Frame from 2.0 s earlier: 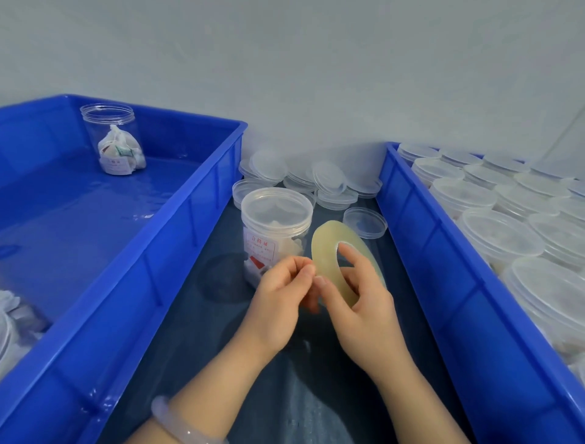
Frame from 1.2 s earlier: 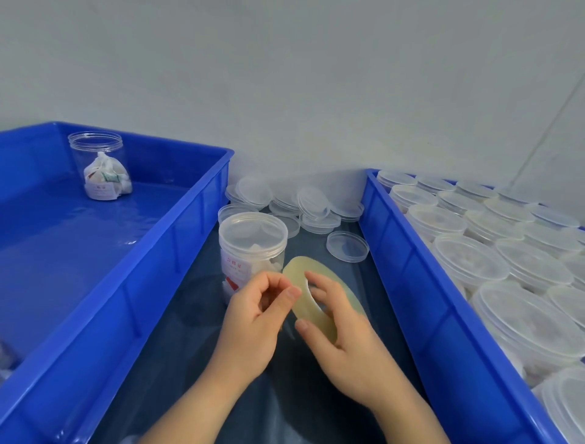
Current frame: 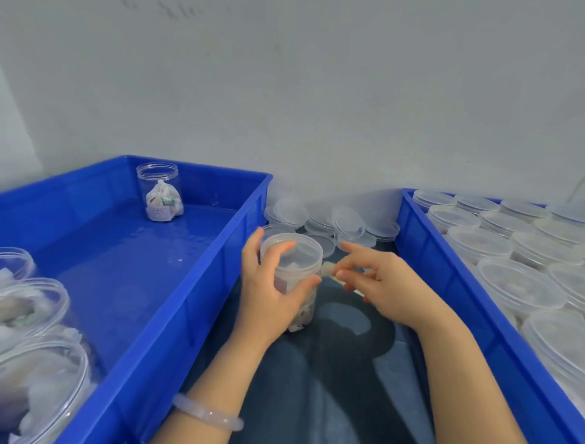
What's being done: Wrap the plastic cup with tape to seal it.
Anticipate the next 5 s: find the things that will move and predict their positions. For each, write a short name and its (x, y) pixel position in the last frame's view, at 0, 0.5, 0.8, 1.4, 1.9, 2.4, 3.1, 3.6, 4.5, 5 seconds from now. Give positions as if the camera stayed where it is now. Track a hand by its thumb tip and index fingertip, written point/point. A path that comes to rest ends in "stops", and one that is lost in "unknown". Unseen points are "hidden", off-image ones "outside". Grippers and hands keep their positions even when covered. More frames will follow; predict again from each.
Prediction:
clear lidded plastic cup with sachets: (292, 282) (294, 283) (294, 283) (294, 293) (299, 329) (298, 327) (291, 320) (294, 323) (291, 325) (300, 340)
yellowish tape roll: (352, 280) (366, 300) (366, 301) (367, 297) (399, 309) (389, 325) (388, 309) (396, 316) (388, 313) (398, 319)
left hand: (319, 279)/(303, 246) (325, 296)/(289, 249) (321, 281)/(289, 250) (311, 285)/(290, 256) (304, 279)/(296, 263) (308, 281)/(296, 255) (312, 281)/(283, 248) (304, 277)/(299, 257) (305, 271)/(289, 258) (309, 281)/(308, 278)
right hand: (333, 274)/(329, 280) (316, 277)/(316, 285) (315, 277)/(315, 285) (312, 283)/(337, 251) (329, 282)/(337, 276) (315, 282)/(317, 261) (333, 276)/(329, 276) (326, 284)/(328, 267) (328, 284)/(324, 284) (326, 289)/(316, 287)

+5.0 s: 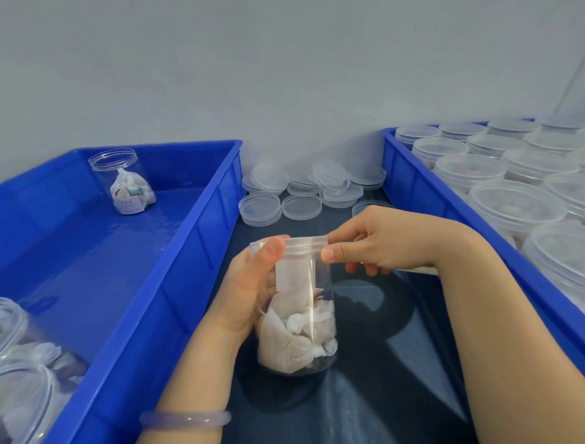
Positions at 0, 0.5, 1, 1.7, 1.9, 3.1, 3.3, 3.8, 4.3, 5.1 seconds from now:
clear lidded plastic cup with sachets: (294, 306) (289, 306) (286, 302) (282, 298) (288, 299) (275, 290) (288, 298) (287, 288) stops
yellowish tape roll: (393, 264) (387, 267) (391, 268) (386, 259) (385, 263) (377, 262) (386, 262) (381, 267) (374, 264) (375, 260)
left hand: (288, 242)/(295, 240) (288, 242)/(289, 239) (303, 242)/(276, 221) (268, 224)/(291, 237) (275, 235)/(310, 241) (294, 248)/(256, 214) (296, 251)/(275, 221) (292, 245)/(266, 216) (293, 252)/(270, 221) (330, 262)/(319, 209)
right hand: (312, 248)/(303, 248) (316, 248)/(309, 242) (312, 245)/(311, 248) (326, 227)/(333, 252) (323, 234)/(334, 257) (310, 243)/(303, 227) (321, 246)/(312, 236) (318, 243)/(308, 241) (301, 237)/(301, 242) (315, 257)/(313, 233)

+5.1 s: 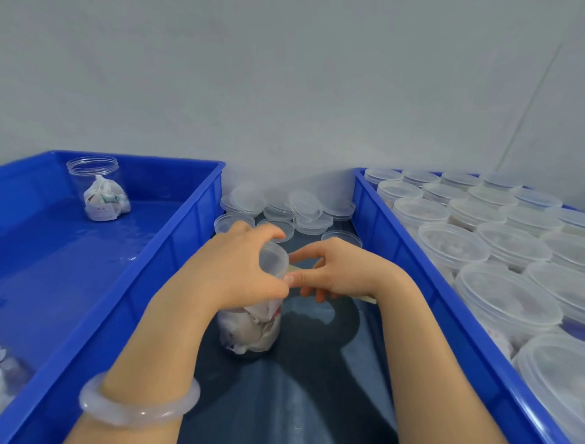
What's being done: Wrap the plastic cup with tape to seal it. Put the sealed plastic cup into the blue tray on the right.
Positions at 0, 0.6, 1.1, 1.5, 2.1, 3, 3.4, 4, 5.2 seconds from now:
clear lidded plastic cup with sachets: (251, 307) (255, 301) (257, 301) (261, 301) (268, 289) (262, 278) (255, 267) (259, 271) (522, 249)
yellowish tape roll: (334, 285) (333, 283) (318, 277) (322, 270) (355, 278) (340, 286) (329, 288) stops
left hand: (292, 282)/(288, 233) (296, 291)/(306, 249) (296, 267)/(295, 233) (300, 255)/(293, 226) (301, 246)/(287, 236) (283, 242)/(276, 227) (219, 171)/(238, 193) (232, 199)/(254, 219) (523, 87)/outside
right hand: (279, 277)/(281, 255) (282, 279)/(281, 249) (282, 269)/(286, 251) (292, 262)/(289, 266) (311, 262)/(304, 266) (294, 287)/(290, 287) (286, 273)/(309, 243) (281, 196)/(264, 213) outside/(577, 54)

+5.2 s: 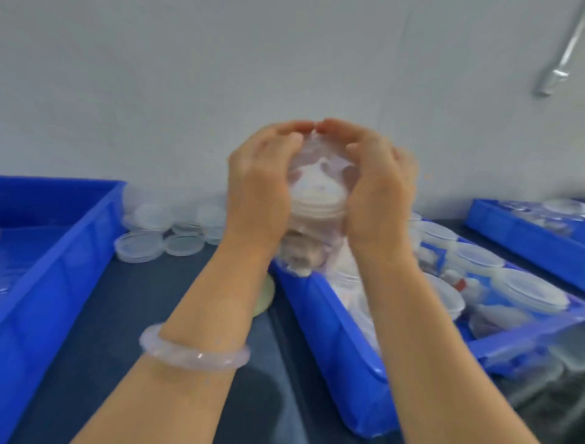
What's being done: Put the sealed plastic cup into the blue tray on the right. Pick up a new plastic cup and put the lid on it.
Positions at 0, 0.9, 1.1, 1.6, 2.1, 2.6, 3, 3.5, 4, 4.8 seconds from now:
clear lidded plastic cup with sachets: (313, 224) (431, 272) (418, 272) hidden hidden hidden hidden hidden hidden hidden
clear plastic cup with white and green pouch: outside outside outside outside outside (20, 157) (144, 221) (166, 286) (168, 283) (169, 288)
clear plastic lid: (139, 243) (139, 243) (139, 243) (139, 243) (139, 243) (139, 243) (139, 243) (142, 240) (175, 238) (159, 264)
spare clear plastic lid: (140, 252) (140, 252) (140, 252) (140, 252) (140, 252) (141, 250) (142, 249) (142, 248) (155, 270) hidden
left hand: (296, 140)/(318, 127) (431, 252)/(427, 245) (422, 237)/(427, 228) (89, 177)/(98, 173) outside (21, 123)/(24, 127) (153, 113)/(144, 130) (156, 257)/(149, 245) (176, 242)/(152, 241) (150, 244)/(161, 242)
right hand: (349, 149)/(320, 126) (439, 254)/(421, 243) (441, 249)/(423, 243) (101, 190)/(93, 179) (16, 216)/(11, 205) outside/(61, 143) (113, 241)/(152, 215) (131, 329)/(167, 274) (134, 324)/(175, 268) (129, 329)/(170, 271)

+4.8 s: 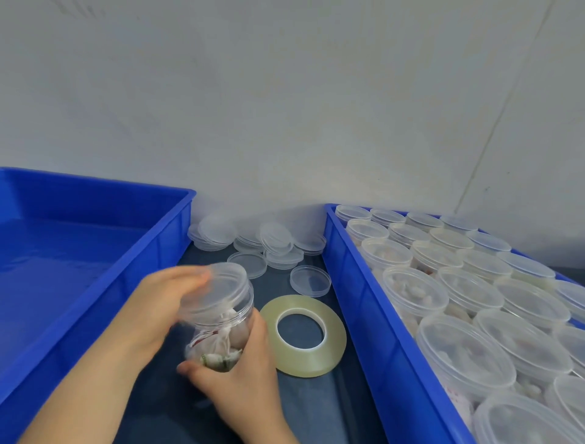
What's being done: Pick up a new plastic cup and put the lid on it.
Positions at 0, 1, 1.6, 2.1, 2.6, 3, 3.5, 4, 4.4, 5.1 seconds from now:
clear plastic cup with white and green pouch: (219, 328) (214, 340) (219, 345) (218, 345) (218, 344) (218, 346) (218, 348) (219, 349) (217, 350) (219, 344)
clear plastic lid: (213, 290) (206, 292) (201, 296) (203, 297) (204, 299) (204, 298) (203, 289) (204, 297) (203, 298) (209, 294)
left hand: (206, 271)/(218, 269) (166, 272)/(224, 271) (164, 280)/(226, 282) unknown
right hand: (169, 377)/(224, 305) (163, 323)/(189, 267) (168, 306)/(187, 269) (169, 309)/(184, 282) (172, 315)/(173, 277) (178, 316)/(170, 279) (169, 304)/(176, 261) (170, 316)/(171, 274) (169, 304)/(170, 282) (173, 333)/(226, 285)

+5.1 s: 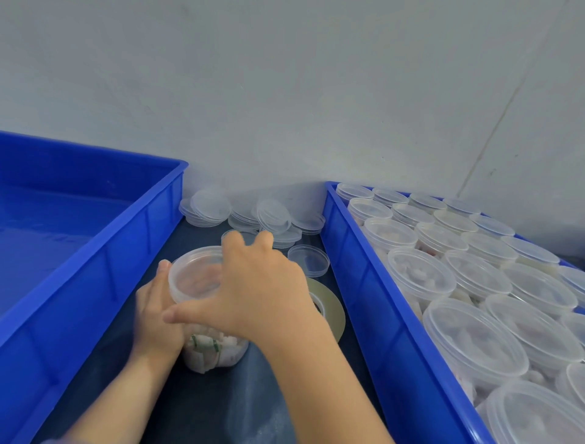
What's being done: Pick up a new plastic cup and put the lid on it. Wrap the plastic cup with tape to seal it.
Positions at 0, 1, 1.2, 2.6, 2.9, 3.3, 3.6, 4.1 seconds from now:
yellowish tape roll: (313, 312) (313, 312) (313, 312) (313, 312) (313, 312) (298, 313) (290, 309) (275, 312)
clear plastic cup with white and green pouch: (212, 325) (215, 324) (220, 322) (215, 307) (208, 286) (208, 284) (201, 280) (201, 280)
clear plastic lid: (201, 272) (203, 268) (215, 268) (213, 263) (209, 248) stops
left hand: (167, 259)/(205, 288) (175, 251)/(235, 260) (203, 305)/(233, 263) (234, 319)/(203, 269) (233, 303)/(188, 258) (225, 300)/(204, 257) (223, 303)/(194, 280) (243, 322)/(246, 309)
right hand: (161, 313)/(220, 262) (157, 281)/(191, 242) (174, 289)/(194, 244) (159, 278)/(211, 231) (237, 248)/(254, 235) (231, 335)/(270, 291) (255, 329)/(270, 279) (250, 339)/(246, 304)

